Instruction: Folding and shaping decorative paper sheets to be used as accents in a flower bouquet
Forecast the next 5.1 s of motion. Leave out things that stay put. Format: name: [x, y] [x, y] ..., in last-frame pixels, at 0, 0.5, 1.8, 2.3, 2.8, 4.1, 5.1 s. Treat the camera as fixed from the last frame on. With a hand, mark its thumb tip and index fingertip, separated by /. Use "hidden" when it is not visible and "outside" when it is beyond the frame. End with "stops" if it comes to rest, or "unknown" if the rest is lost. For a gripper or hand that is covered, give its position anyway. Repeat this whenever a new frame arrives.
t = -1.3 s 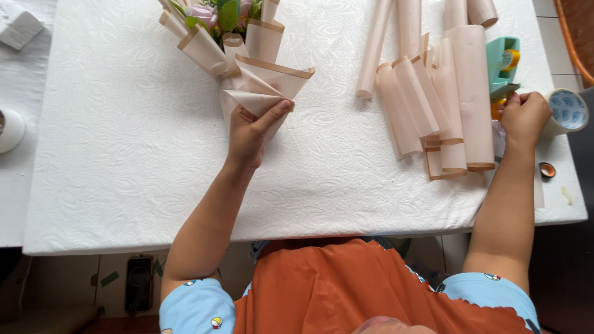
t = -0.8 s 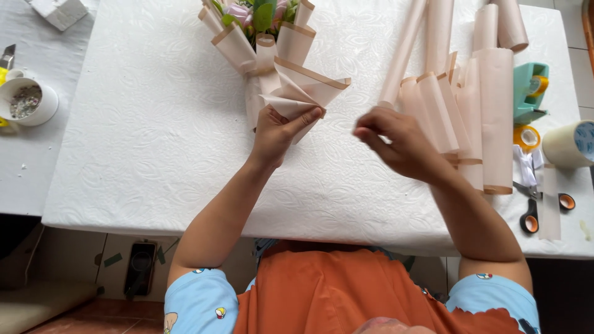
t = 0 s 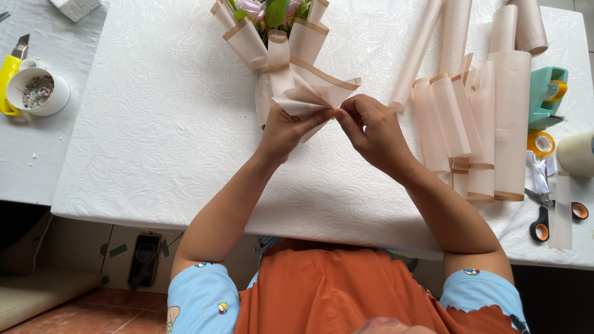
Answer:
folded pale pink paper sheet with gold edge: [315, 94] [316, 93] [325, 105] [350, 96] [361, 96] [356, 102] [347, 96]
left hand: [338, 114]/[331, 100] [339, 113]/[332, 102] [340, 134]/[340, 117] [340, 124]/[309, 85] [346, 136]/[339, 123] [332, 117]/[335, 103] [336, 118]/[317, 94]
right hand: [338, 109]/[342, 118] [338, 108]/[342, 113] [335, 132]/[343, 121] [340, 123]/[368, 107] [339, 124]/[391, 89] [359, 120]/[354, 94] [343, 125]/[359, 75]

